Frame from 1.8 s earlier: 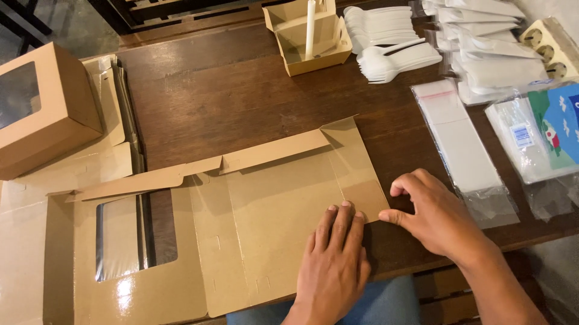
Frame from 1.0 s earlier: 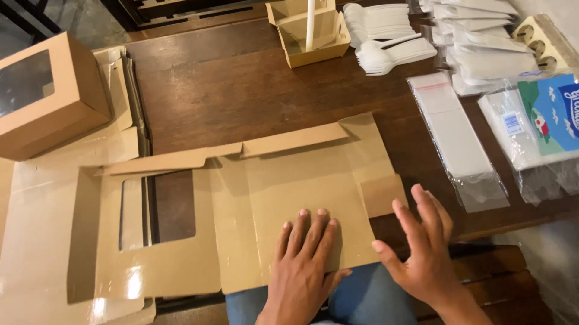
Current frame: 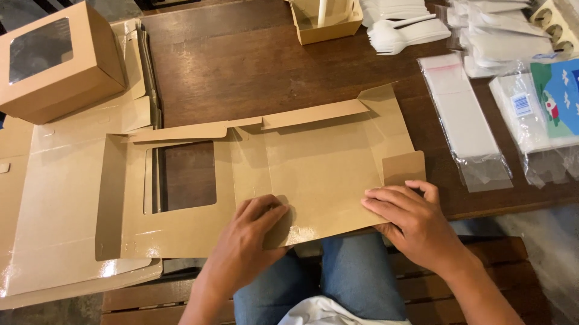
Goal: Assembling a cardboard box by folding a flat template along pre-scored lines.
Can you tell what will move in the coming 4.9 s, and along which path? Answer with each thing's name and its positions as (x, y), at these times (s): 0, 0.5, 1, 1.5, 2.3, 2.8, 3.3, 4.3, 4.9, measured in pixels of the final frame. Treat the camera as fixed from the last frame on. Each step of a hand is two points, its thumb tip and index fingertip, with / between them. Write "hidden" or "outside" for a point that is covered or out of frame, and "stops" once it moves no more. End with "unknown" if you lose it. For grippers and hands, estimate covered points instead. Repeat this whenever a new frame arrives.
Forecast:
left hand: (285, 249)/(287, 207) (276, 245)/(275, 230) (276, 243)/(276, 226) (274, 238)/(281, 228) (280, 239)/(284, 233) (280, 241)/(286, 234) (283, 239)/(284, 235) (292, 225)/(291, 219) (282, 221)/(289, 217)
right hand: (374, 217)/(364, 204) (373, 216)/(366, 203) (373, 215)/(366, 203) (374, 218)/(366, 204) (297, 228)/(293, 238) (293, 230)/(295, 241) (296, 236)/(294, 240) (326, 228)/(332, 221) (387, 217)/(376, 204)

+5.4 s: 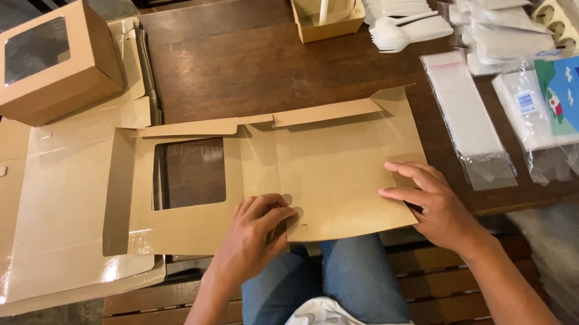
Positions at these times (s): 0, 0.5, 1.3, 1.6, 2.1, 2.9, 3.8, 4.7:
left hand: (293, 229)/(297, 211) (293, 220)/(300, 212) (300, 201)/(296, 205) (301, 197)/(283, 214) (300, 198)/(292, 170) (359, 225)/(352, 186) (376, 240)/(367, 190) (384, 246)/(381, 193)
right hand: (411, 203)/(381, 195) (416, 209)/(384, 196) (384, 194)/(394, 196) (383, 191)/(412, 201) (380, 192)/(397, 148) (380, 192)/(384, 170) (381, 192)/(383, 169) (406, 198)/(394, 173)

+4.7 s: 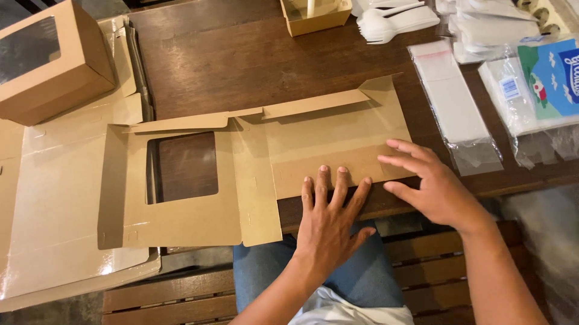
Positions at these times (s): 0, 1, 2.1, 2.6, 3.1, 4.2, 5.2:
left hand: (373, 231)/(367, 179) (366, 215)/(365, 180) (323, 215)/(313, 188) (311, 218)/(307, 192) (308, 230)/(310, 192) (268, 201)/(282, 180) (270, 194)/(283, 177)
right hand: (392, 184)/(380, 159) (382, 178)/(376, 158) (376, 180)/(375, 158) (377, 180)/(376, 157) (370, 197)/(358, 184) (288, 207)/(284, 211) (287, 214)/(274, 207)

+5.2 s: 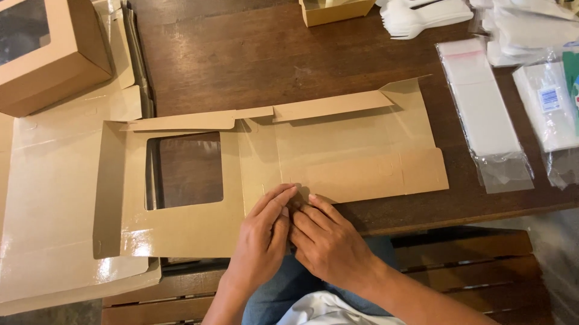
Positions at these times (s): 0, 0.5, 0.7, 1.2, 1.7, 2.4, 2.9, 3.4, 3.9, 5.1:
left hand: (282, 210)/(296, 191) (293, 212)/(303, 192) (297, 215)/(305, 196) (283, 217)/(298, 196) (271, 196)/(286, 190) (277, 198)/(286, 190) (287, 204)/(288, 191) (288, 202)/(290, 191) (271, 197)/(289, 190) (278, 195)/(291, 190)
right hand: (299, 232)/(286, 222) (350, 222)/(329, 204) (369, 218)/(353, 201) (403, 205)/(380, 195) (342, 220)/(317, 207) (310, 229)/(276, 208) (354, 215)/(333, 199) (409, 204)/(389, 190) (350, 214)/(333, 204) (320, 232)/(294, 199)

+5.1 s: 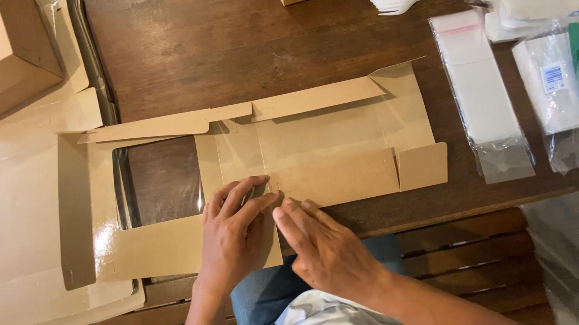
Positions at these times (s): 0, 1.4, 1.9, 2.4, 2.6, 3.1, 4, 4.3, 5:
left hand: (265, 205)/(279, 199) (269, 205)/(279, 202) (267, 203)/(278, 199) (258, 207)/(275, 198) (257, 210)/(275, 198) (261, 208)/(276, 198) (264, 206)/(278, 201) (268, 211)/(280, 200) (398, 248)/(374, 193)
right hand: (313, 240)/(282, 212) (391, 236)/(375, 200) (373, 240)/(393, 189) (319, 252)/(332, 200) (286, 261)/(298, 209) (259, 274)/(263, 219) (365, 237)/(373, 196) (378, 239)/(379, 205) (395, 187)/(421, 171)

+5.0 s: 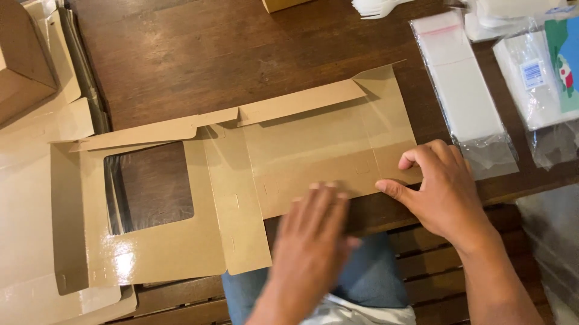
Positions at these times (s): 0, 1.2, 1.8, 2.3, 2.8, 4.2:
flat brown cardboard box template with window: (233, 190) (233, 189) (232, 188) (232, 188) (229, 188) (249, 194)
left hand: (381, 247)/(358, 193) (311, 250)/(268, 209) (260, 236)/(263, 208) (255, 236)/(252, 207) (268, 274)/(253, 212) (261, 231)/(248, 202)
right hand: (382, 187)/(407, 171) (382, 187)/(407, 172) (339, 206)/(351, 162) (276, 220)/(286, 172) (282, 221)/(287, 200) (277, 228)/(287, 213)

